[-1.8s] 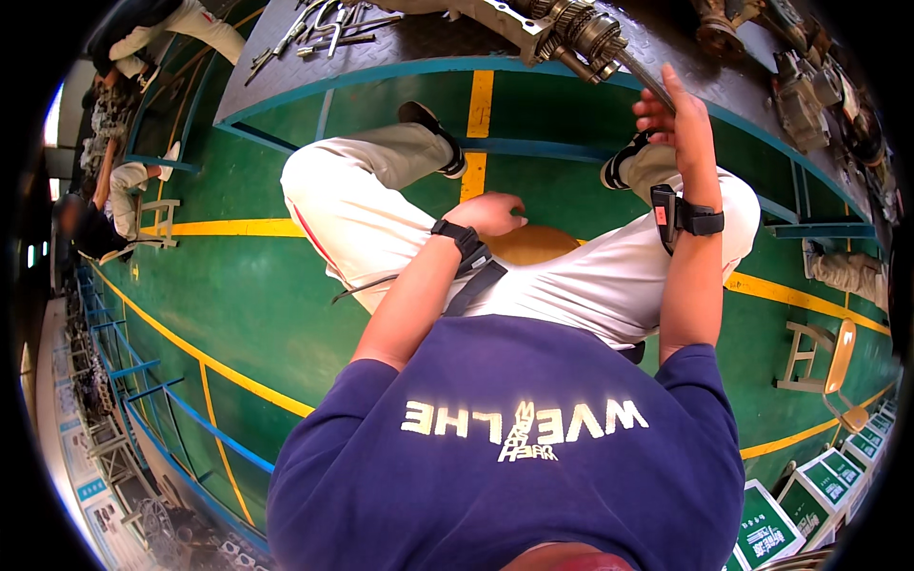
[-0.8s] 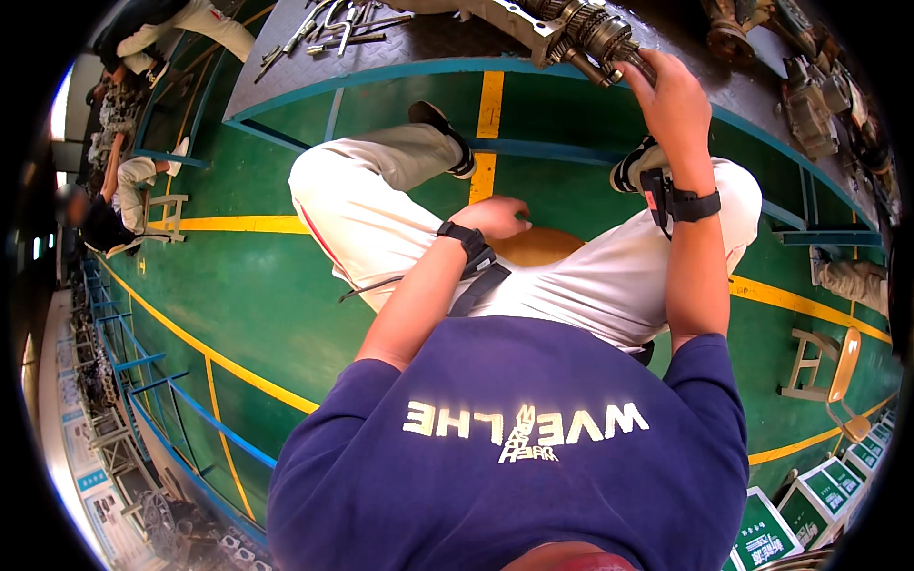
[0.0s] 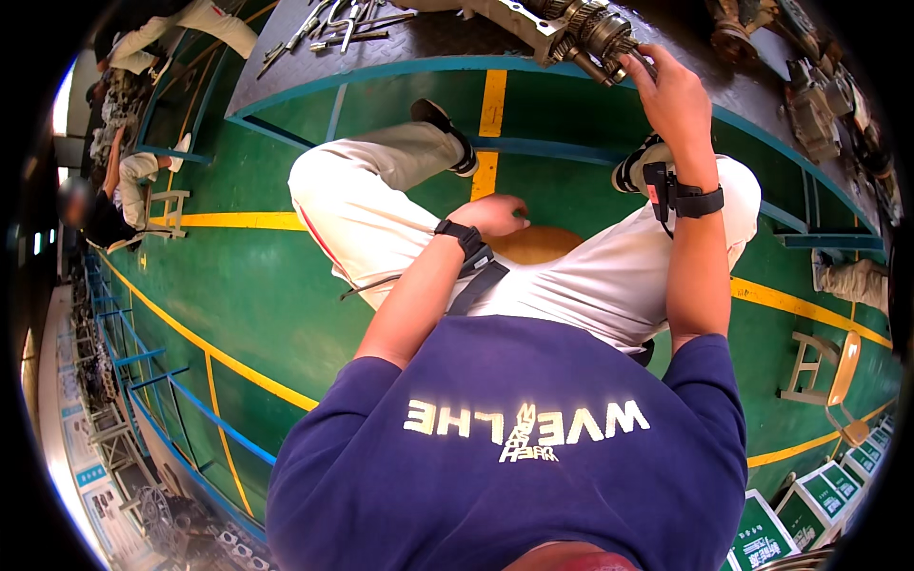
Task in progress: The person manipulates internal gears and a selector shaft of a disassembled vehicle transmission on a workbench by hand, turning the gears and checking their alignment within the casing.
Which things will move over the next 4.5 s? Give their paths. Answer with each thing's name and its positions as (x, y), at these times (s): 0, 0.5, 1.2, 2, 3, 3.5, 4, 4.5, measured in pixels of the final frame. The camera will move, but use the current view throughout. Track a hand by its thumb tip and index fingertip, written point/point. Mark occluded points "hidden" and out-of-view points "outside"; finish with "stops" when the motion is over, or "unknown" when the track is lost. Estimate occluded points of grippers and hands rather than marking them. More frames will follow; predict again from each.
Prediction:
steel transmission shaft with gears: (574, 14) (573, 5) outside outside outside outside outside outside
left hand: (526, 224)/(523, 213) (526, 223)/(522, 213) (524, 219)/(520, 208) (545, 215)/(537, 207) stops
right hand: (624, 57)/(643, 52) (631, 57)/(645, 50) (647, 56)/(634, 78) (676, 60)/(659, 70) (654, 43)/(664, 82) (634, 64)/(658, 69) (614, 63)/(655, 69) (621, 64)/(660, 66)

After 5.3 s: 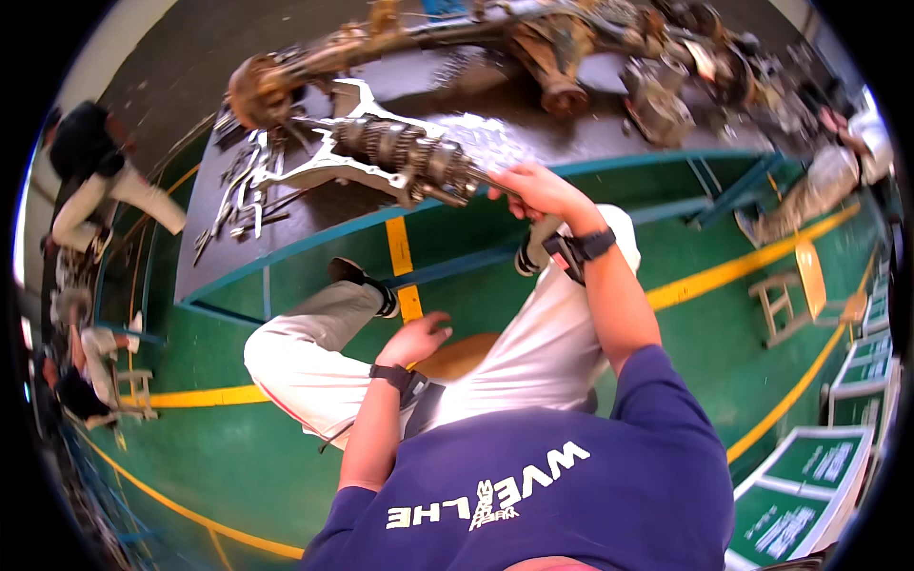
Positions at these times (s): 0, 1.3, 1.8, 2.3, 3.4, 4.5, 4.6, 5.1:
steel transmission shaft with gears: (404, 150) (421, 157) (451, 141) (462, 132) (454, 146) stops
left hand: (460, 335)/(459, 323) (470, 341)/(463, 335) (476, 335)/(475, 333) (483, 336)/(474, 333) (488, 337)/(485, 334) stops
right hand: (514, 181)/(518, 203) (489, 203)/(505, 178) (519, 180)/(521, 204) (530, 182)/(533, 208) (536, 177)/(541, 196) stops

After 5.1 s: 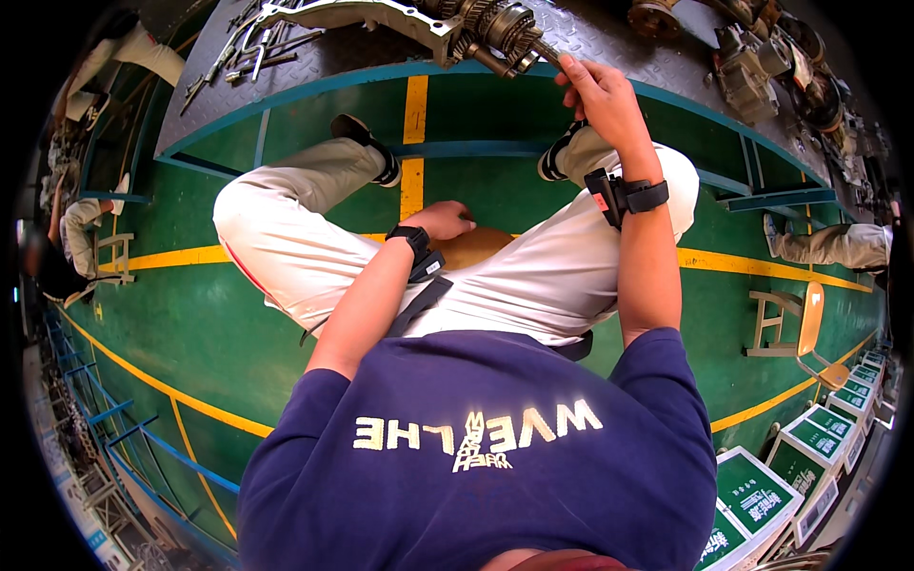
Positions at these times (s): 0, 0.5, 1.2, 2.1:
steel transmission shaft with gears: (470, 11) (486, 21) (492, 22) outside
left hand: (472, 228)/(469, 223) (474, 226)/(471, 220) (464, 142)/(473, 139) outside
right hand: (562, 59)/(561, 82) (564, 60)/(563, 83) (570, 61)/(566, 81) (577, 71)/(569, 96)

